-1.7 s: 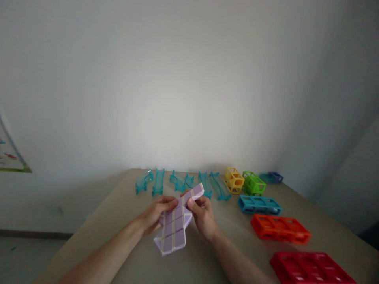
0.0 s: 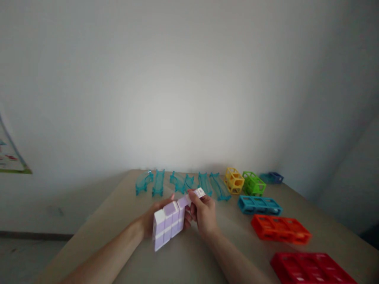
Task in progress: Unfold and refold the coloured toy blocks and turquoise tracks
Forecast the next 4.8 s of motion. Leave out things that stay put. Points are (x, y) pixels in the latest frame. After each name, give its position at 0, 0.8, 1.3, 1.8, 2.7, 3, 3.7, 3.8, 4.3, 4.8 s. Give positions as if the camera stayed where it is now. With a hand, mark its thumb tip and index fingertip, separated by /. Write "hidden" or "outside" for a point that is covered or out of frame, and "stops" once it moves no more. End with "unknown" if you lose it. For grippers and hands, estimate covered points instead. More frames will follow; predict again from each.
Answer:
purple and white snake puzzle: (171, 219) (171, 211) (168, 212) (168, 214) (166, 207) (167, 209) (166, 208) (168, 207) stops
left hand: (175, 196)/(188, 211) (165, 189)/(185, 193) (163, 189)/(184, 193) (162, 188)/(187, 195) (159, 184)/(180, 188) (161, 189)/(180, 189) (158, 184)/(181, 189) (160, 184)/(181, 189) (174, 195)/(173, 187) (173, 197)/(174, 190)

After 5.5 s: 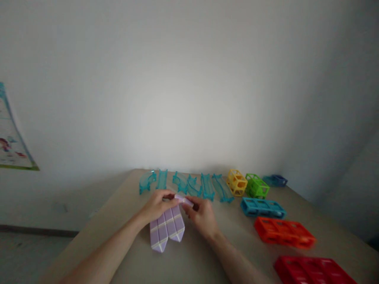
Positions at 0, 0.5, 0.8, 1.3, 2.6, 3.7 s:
purple and white snake puzzle: (168, 225) (170, 217) (185, 194) (183, 195) (182, 200) (177, 233)
left hand: (180, 200)/(181, 201) (177, 194)/(178, 193) (169, 184)/(174, 183) (175, 189)/(177, 192) (177, 194)/(178, 197) (182, 202)/(181, 212)
right hand: (183, 202)/(180, 202) (181, 203)/(178, 208) (195, 192)/(193, 195) (193, 194)/(192, 193) (186, 197)/(184, 195) (183, 206)/(181, 208)

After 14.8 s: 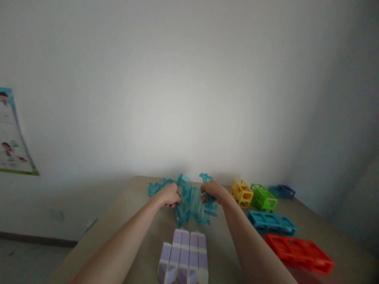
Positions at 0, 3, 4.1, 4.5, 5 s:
purple and white snake puzzle: (184, 256) (184, 256) (167, 261) (176, 273) (171, 259)
left hand: (180, 202)/(179, 205) (165, 192)/(163, 181) (153, 195)/(155, 201) (168, 202)/(169, 210) (171, 202)/(172, 210)

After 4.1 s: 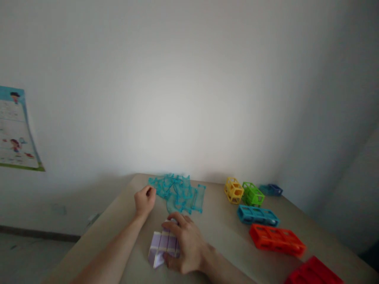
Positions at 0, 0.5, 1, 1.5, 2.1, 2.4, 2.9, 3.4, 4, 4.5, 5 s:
purple and white snake puzzle: (165, 245) (173, 255) (169, 244) (188, 220) (177, 235) (174, 237) (174, 237) (175, 230) (171, 225) (170, 221) (167, 222)
left hand: (154, 189)/(155, 194) (167, 194)/(167, 202) (170, 195)/(170, 202) (183, 205)/(187, 202) (183, 217)/(181, 216) (181, 218)/(181, 218) (180, 218)/(179, 218) (179, 210)/(183, 203) (178, 209)/(181, 211) (176, 205)/(176, 210) (176, 203)/(175, 205)
right hand: (168, 262)/(161, 225) (172, 244)/(171, 217) (173, 267)/(166, 219) (196, 201)/(176, 211) (192, 203)/(186, 210) (187, 207)/(186, 216) (187, 206)/(185, 216) (193, 205)/(185, 204) (192, 215)/(185, 202) (189, 209)/(187, 214) (187, 208)/(192, 221)

